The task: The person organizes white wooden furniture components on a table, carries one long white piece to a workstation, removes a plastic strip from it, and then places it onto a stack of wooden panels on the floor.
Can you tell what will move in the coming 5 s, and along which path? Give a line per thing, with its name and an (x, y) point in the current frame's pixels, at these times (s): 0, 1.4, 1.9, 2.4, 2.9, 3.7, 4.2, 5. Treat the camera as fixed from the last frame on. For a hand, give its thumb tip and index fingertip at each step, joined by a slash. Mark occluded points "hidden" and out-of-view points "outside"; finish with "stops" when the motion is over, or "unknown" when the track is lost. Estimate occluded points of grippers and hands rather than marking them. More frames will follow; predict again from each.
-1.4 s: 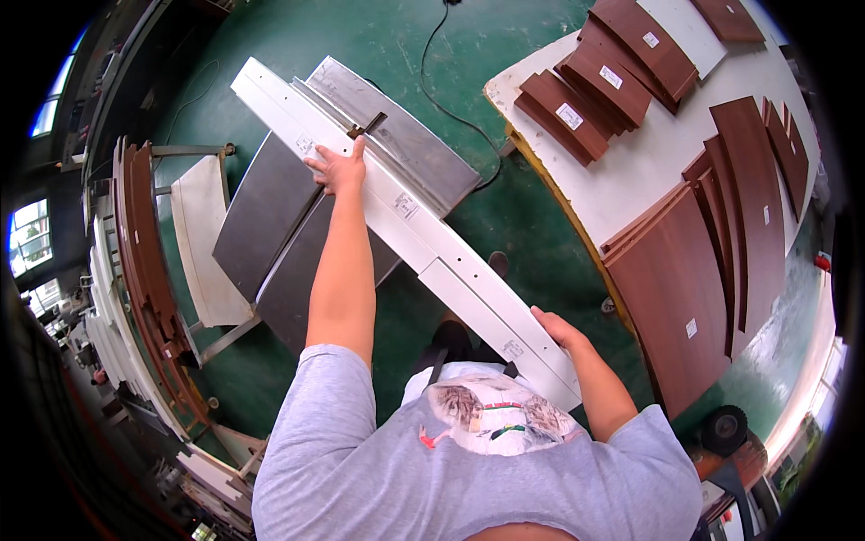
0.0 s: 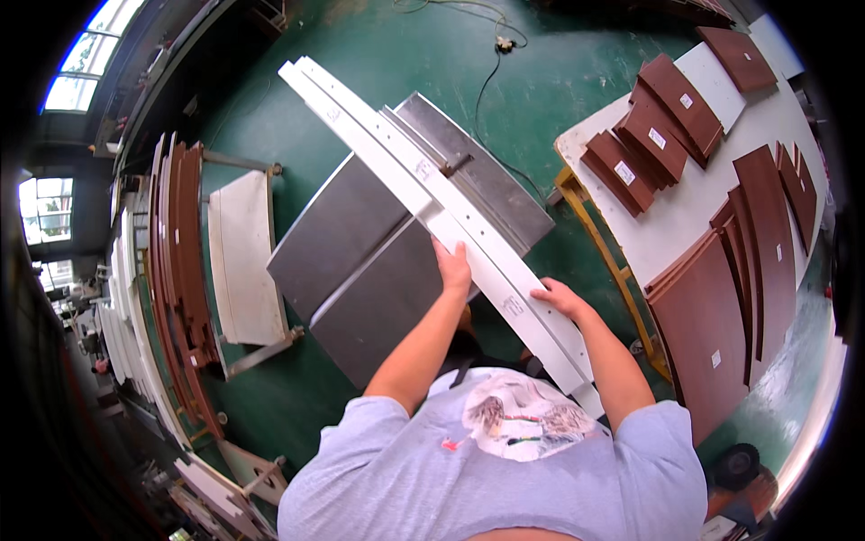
bundle of long white boards: (443, 214) (503, 254) (513, 264) (502, 254) (506, 256) (451, 213) (444, 210) (449, 206)
left hand: (467, 239)/(438, 225) (479, 280)/(532, 259) (499, 299)/(549, 283) (497, 297)/(546, 277) (496, 300)/(547, 284) (433, 204)/(424, 196) (429, 205)/(421, 192) (334, 293)/(327, 312)
right hand: (537, 291)/(541, 286) (605, 369)/(583, 367) (612, 375)/(596, 360) (607, 363)/(587, 352) (604, 362)/(584, 348) (620, 362)/(601, 350) (619, 361)/(599, 347) (637, 363)/(621, 359)

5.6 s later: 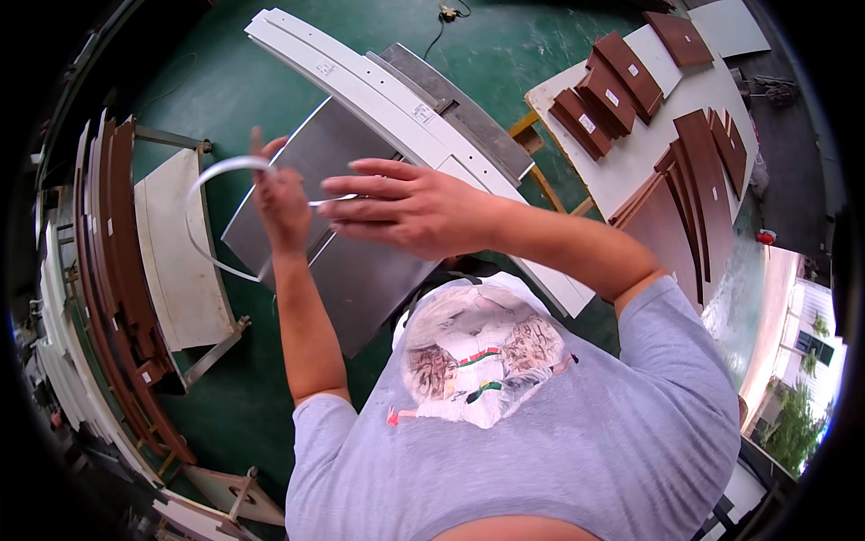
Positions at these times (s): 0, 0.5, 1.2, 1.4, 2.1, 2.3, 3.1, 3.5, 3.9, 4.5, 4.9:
bundle of long white boards: (435, 139) (435, 139) (435, 139) (435, 139) (435, 144) (438, 142) (448, 153) (436, 156) (435, 156) (434, 154) (417, 139)
white plastic strap: (223, 165) (333, 109) (281, 138) (279, 135) (296, 94) (345, 92) (371, 96) stops
left hand: (298, 177)/(279, 154) (133, 371)/(156, 360) (101, 397)/(133, 382) (99, 385)/(130, 365) (244, 133)/(296, 134) (325, 106)/(355, 121) (471, 214)/(461, 226) (490, 228)/(493, 243) (485, 231)/(480, 249) (489, 232)/(483, 247) (469, 211)/(464, 228)
right hand: (401, 218)/(355, 217) (496, 38)/(496, 41) (442, 96)/(444, 104) (439, 104)/(442, 101) (515, 265)/(535, 215) (518, 261)/(536, 211) (513, 262)/(532, 211) (524, 238)/(528, 232) (576, 289)/(580, 279) (566, 299)/(568, 288) (554, 288)/(556, 279)

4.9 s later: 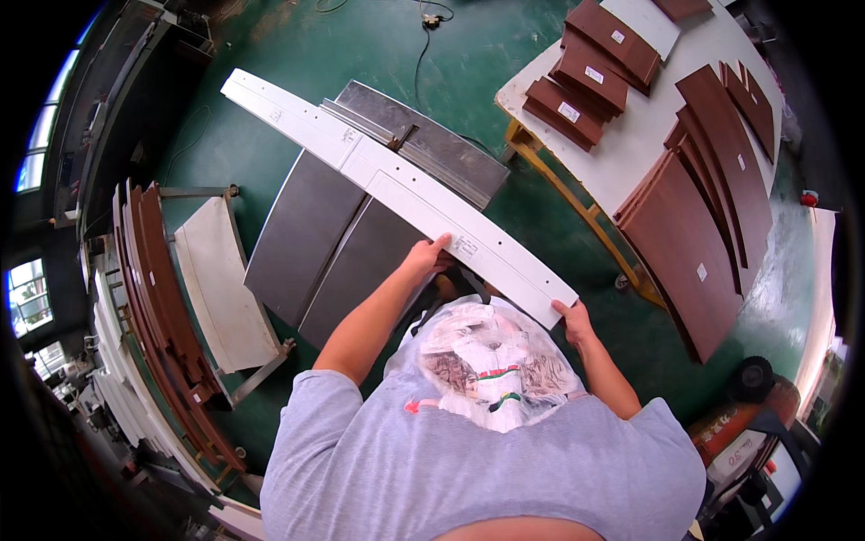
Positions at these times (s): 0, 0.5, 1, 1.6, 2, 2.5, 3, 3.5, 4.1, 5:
bundle of long white boards: (383, 174) (366, 162) (371, 158) stops
white plastic strap: hidden (318, 281) (332, 281) (267, 221) (267, 241) (246, 254) (236, 267) (242, 230) (269, 162) (387, 164)
left hand: (452, 233)/(454, 248) (425, 212)/(428, 230) (285, 334)/(291, 328) (224, 332)/(218, 304) (169, 432)/(187, 422) (158, 445)/(181, 435) (160, 447)/(184, 429) (161, 409)/(189, 388) (215, 187)/(261, 187) (388, 180)/(382, 168)
right hand: (554, 301)/(560, 289) (547, 273)/(554, 264) (517, 246)/(532, 203) (365, 105)/(365, 106) (452, 69)/(455, 71) (418, 122)/(421, 125) (415, 126)/(417, 128) (421, 150)/(426, 132) (550, 263)/(564, 266) (563, 255)/(551, 265)

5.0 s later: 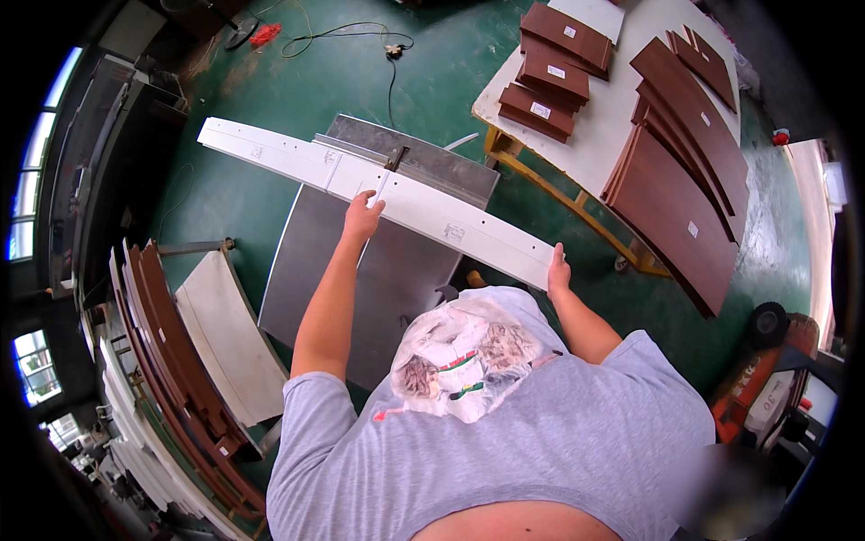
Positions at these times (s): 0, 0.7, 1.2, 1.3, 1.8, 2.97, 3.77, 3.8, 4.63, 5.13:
bundle of long white boards: (365, 181) (358, 188) (359, 187) (361, 186) (330, 177) (274, 157) (244, 164) (252, 161) (260, 148) (261, 149)
white plastic strap: hidden hidden hidden hidden hidden (332, 299) (350, 306) (355, 302) (331, 159) (482, 42)
left hand: (382, 204)/(374, 195) (407, 242)/(396, 214) (408, 240)/(398, 210) (411, 240)/(401, 207) (401, 228)/(367, 193) (410, 220)/(363, 186) (316, 369)/(329, 374) (313, 371)/(325, 371) (401, 182)/(381, 172) (392, 188)/(373, 177)
right hand: (559, 242)/(549, 255) (571, 241)/(544, 248) (553, 256)/(549, 254) (554, 259)/(551, 257) (523, 260)/(524, 257) (443, 226)/(437, 172) (425, 207)/(429, 167) (426, 207)/(431, 166) (404, 201)/(385, 195) outside

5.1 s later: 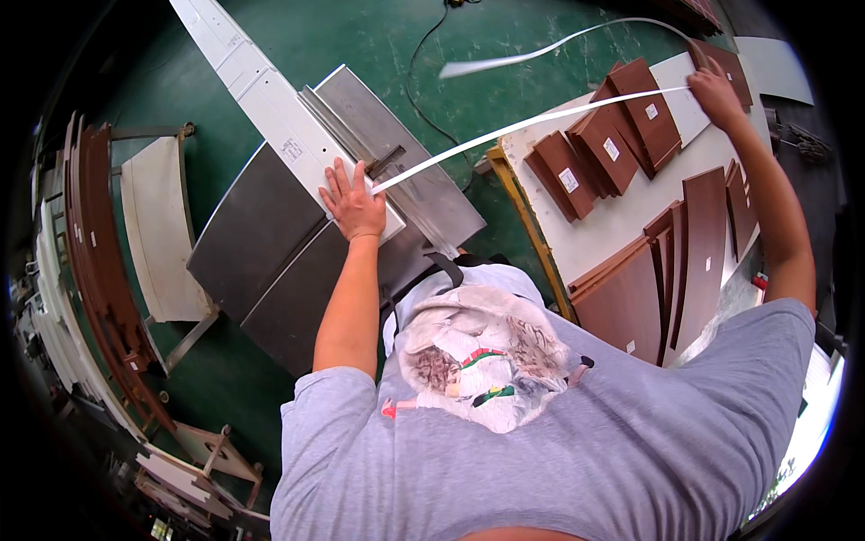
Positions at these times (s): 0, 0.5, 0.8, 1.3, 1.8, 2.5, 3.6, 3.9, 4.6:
white plastic strap: (581, 108) (659, 161) (580, 77) (437, 71) (452, 114) (426, 61) (402, 103) (408, 99) (419, 102)
left hand: (379, 186)/(365, 164) (388, 177)/(375, 158) (375, 174)/(369, 157) (355, 183)/(363, 165) (357, 184)/(363, 165) (374, 177)/(366, 167) stops

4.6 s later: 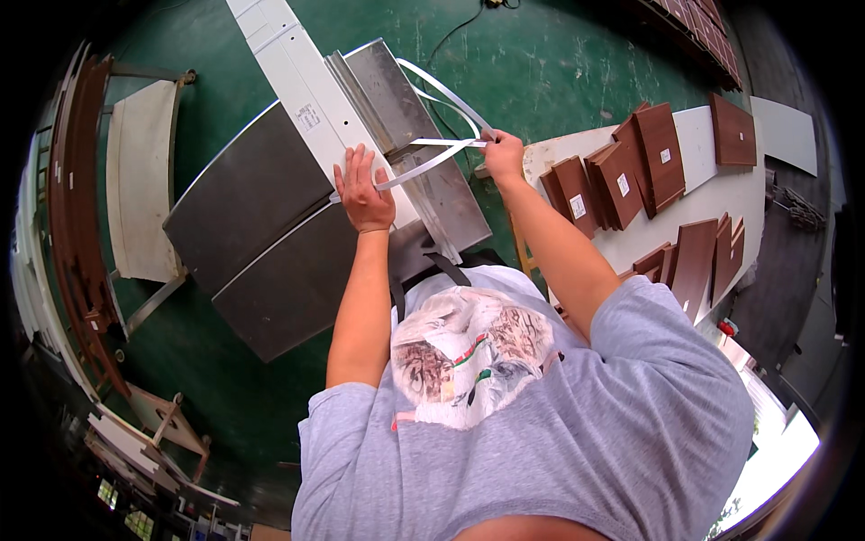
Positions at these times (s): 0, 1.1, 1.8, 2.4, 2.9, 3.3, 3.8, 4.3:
bundle of long white boards: (274, 38) (273, 42) (271, 42) (273, 38) (272, 37) (275, 34) (293, 26) (276, 39)
white plastic strap: (446, 97) (428, 120) (424, 145) (458, 119) (408, 147) (372, 166) (394, 156) (414, 147)
left hand: (385, 168)/(377, 153) (386, 170)/(375, 153) (389, 170)/(377, 158) (383, 170)/(377, 166) (399, 169)/(375, 159) (397, 167)/(375, 152) (404, 164)/(393, 148) (367, 178)/(332, 168)
right hand: (490, 142)/(485, 135) (467, 137)/(459, 125) (436, 139)/(438, 124) (466, 117)/(463, 117) (444, 141)/(440, 126) (429, 170)/(426, 168) (409, 207)/(399, 225) (410, 198)/(406, 205)

